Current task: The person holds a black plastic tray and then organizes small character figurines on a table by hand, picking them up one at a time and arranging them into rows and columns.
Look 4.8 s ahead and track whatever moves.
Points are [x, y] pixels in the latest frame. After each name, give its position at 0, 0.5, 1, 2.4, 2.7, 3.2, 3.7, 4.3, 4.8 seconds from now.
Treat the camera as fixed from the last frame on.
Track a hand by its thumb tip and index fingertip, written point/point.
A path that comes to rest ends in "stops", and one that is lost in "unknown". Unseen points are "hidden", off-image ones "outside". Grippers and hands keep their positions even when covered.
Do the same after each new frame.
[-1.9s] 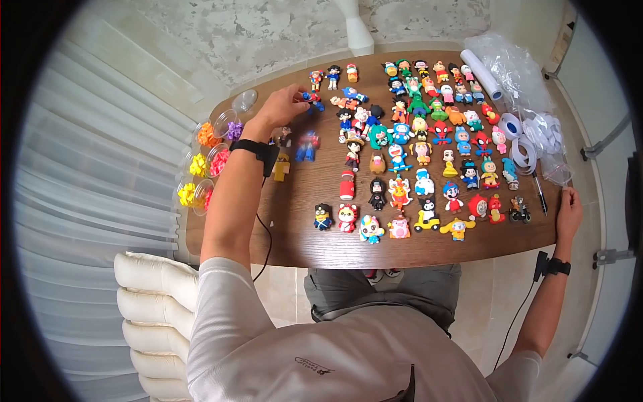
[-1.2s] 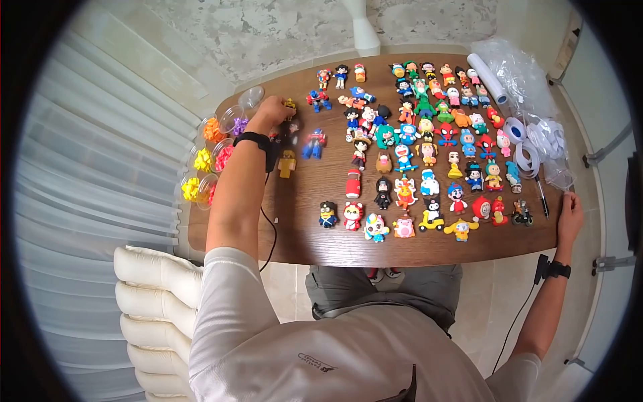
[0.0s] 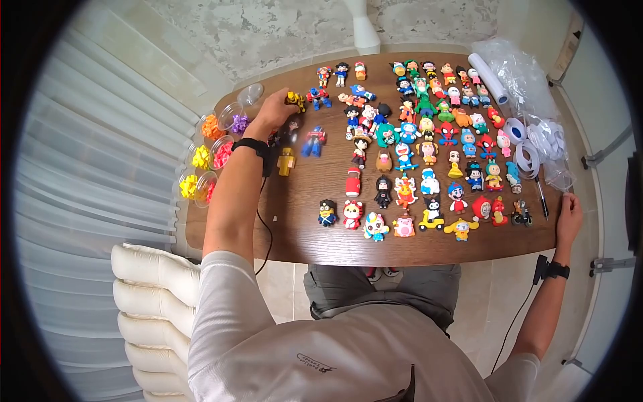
tall red and blue robot figurine: [314, 142] [314, 142] [317, 140] [280, 107] stops
dark gray and purple robot figurine: hidden [273, 139] [273, 139] [273, 139] [273, 139] [278, 134] [284, 122] [293, 114] [327, 115]
left hand: [297, 107]/[290, 100] [288, 107]/[286, 95] [313, 143]/[306, 127] [273, 106]/[275, 99] [271, 103]/[271, 95] [278, 140]/[271, 133] [288, 113]/[277, 114] [299, 118]/[287, 111] [329, 120]/[318, 109]

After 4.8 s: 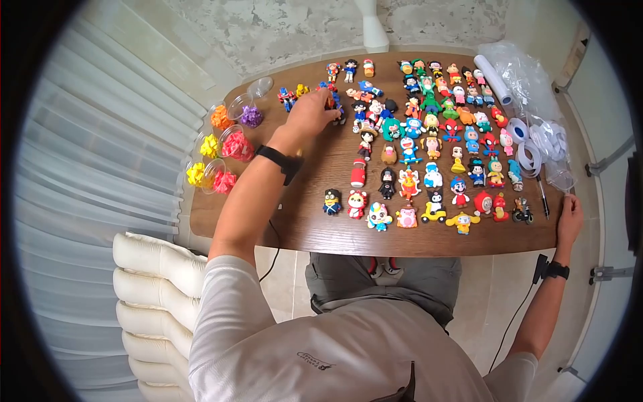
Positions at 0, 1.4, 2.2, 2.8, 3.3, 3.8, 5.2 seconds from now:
dark gray and purple robot figurine: [336, 109] [336, 115] [339, 108] [332, 106] [337, 108] [334, 116] [332, 127]
left hand: [337, 112]/[326, 102] [334, 115]/[329, 106] [329, 118]/[326, 110] [324, 117]/[320, 115] [331, 115]/[333, 105] [331, 121]/[331, 101] [333, 124]/[329, 113]

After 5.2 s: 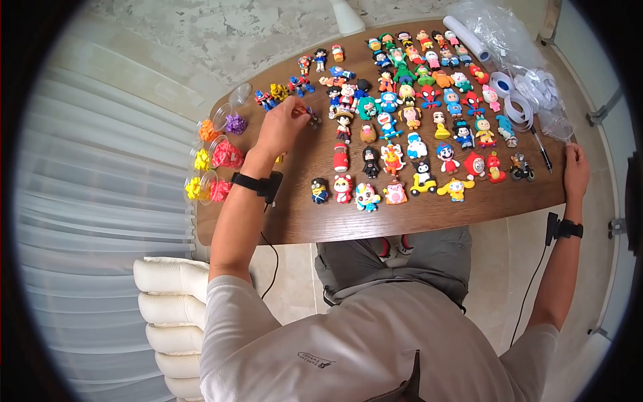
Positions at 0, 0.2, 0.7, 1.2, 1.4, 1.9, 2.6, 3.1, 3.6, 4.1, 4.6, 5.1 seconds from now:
dark gray and purple robot figurine: [310, 118] [313, 112] [304, 113] [304, 125] [303, 125] [304, 126] [312, 133] [318, 153] stops
left hand: [307, 115]/[301, 106] [302, 106]/[305, 104] [289, 108]/[304, 105] [304, 130]/[299, 115] [304, 131]/[297, 112] [302, 131]/[294, 115] [308, 137]/[304, 120] [302, 143]/[301, 131] [278, 115]/[272, 108] [280, 114]/[275, 107] [285, 120]/[279, 107] [280, 114]/[278, 110]

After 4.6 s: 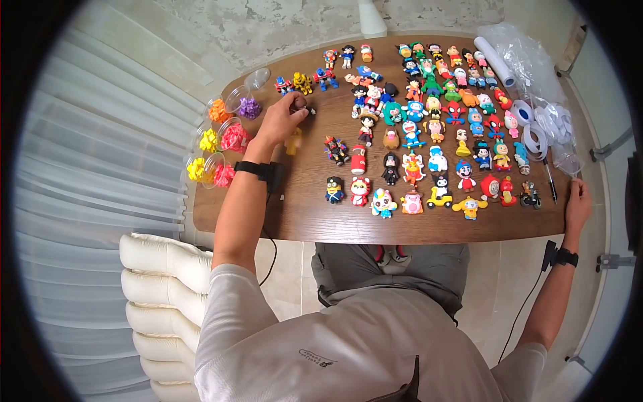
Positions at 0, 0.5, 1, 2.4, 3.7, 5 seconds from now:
brown-haired figurine in dark robe: [302, 106] [305, 106] [322, 128] stops
red and orange figurine with blue accents: [331, 58] [331, 58] [331, 58] [331, 58] [326, 66] [282, 103]
left hand: [306, 111]/[301, 98] [302, 105]/[299, 101] [318, 118]/[314, 116] [301, 151]/[300, 143] [331, 60]/[330, 53] [279, 100]/[273, 94]

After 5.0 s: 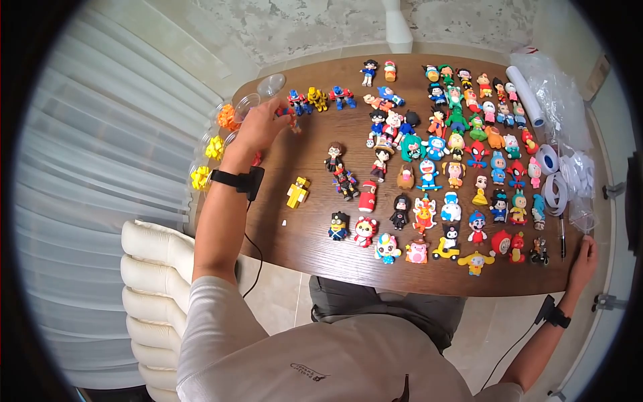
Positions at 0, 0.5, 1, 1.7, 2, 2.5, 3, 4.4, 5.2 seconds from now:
tall red and blue robot figurine: [299, 102] [299, 102] [299, 102] [299, 102] [299, 102] [299, 102] [301, 103] [296, 107] [299, 115]
red and orange figurine with blue accents: [292, 121] [290, 123] [289, 124] [285, 137] [292, 151] [289, 157] stops
left hand: [289, 118]/[284, 110] [287, 124]/[283, 117] [284, 123]/[283, 118] [280, 123]/[281, 123] [291, 133]/[291, 134] [283, 101]/[282, 87] [293, 101]/[294, 93] [287, 103]/[296, 93] [316, 92]/[319, 84]

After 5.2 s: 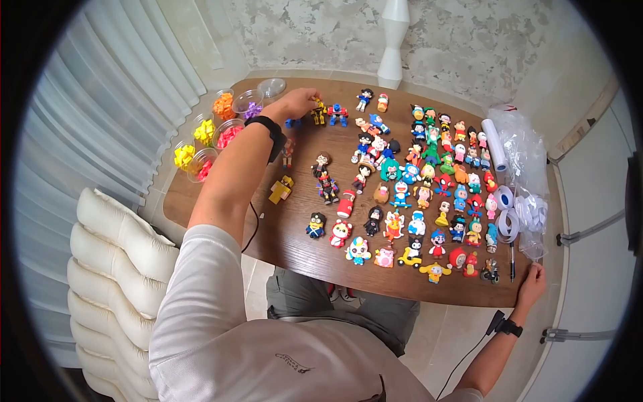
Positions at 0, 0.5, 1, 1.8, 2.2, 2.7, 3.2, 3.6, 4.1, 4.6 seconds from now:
blue and white figurine: [379, 124] [379, 124] [379, 124] [379, 124] [389, 117] [400, 110] stops
small orange, white and red figurine: [383, 103] [383, 103] [383, 103] [383, 103] [383, 103] [383, 102] [384, 102] [384, 102] [389, 104] [402, 109]
left hand: [316, 105]/[319, 98] [334, 100]/[338, 93] [339, 105]/[340, 102] [353, 110]/[354, 101] [391, 135]/[382, 120] [401, 117]/[405, 102] [402, 109]/[410, 94] [381, 109]/[389, 93] [388, 111]/[390, 96] [398, 146]/[396, 138]

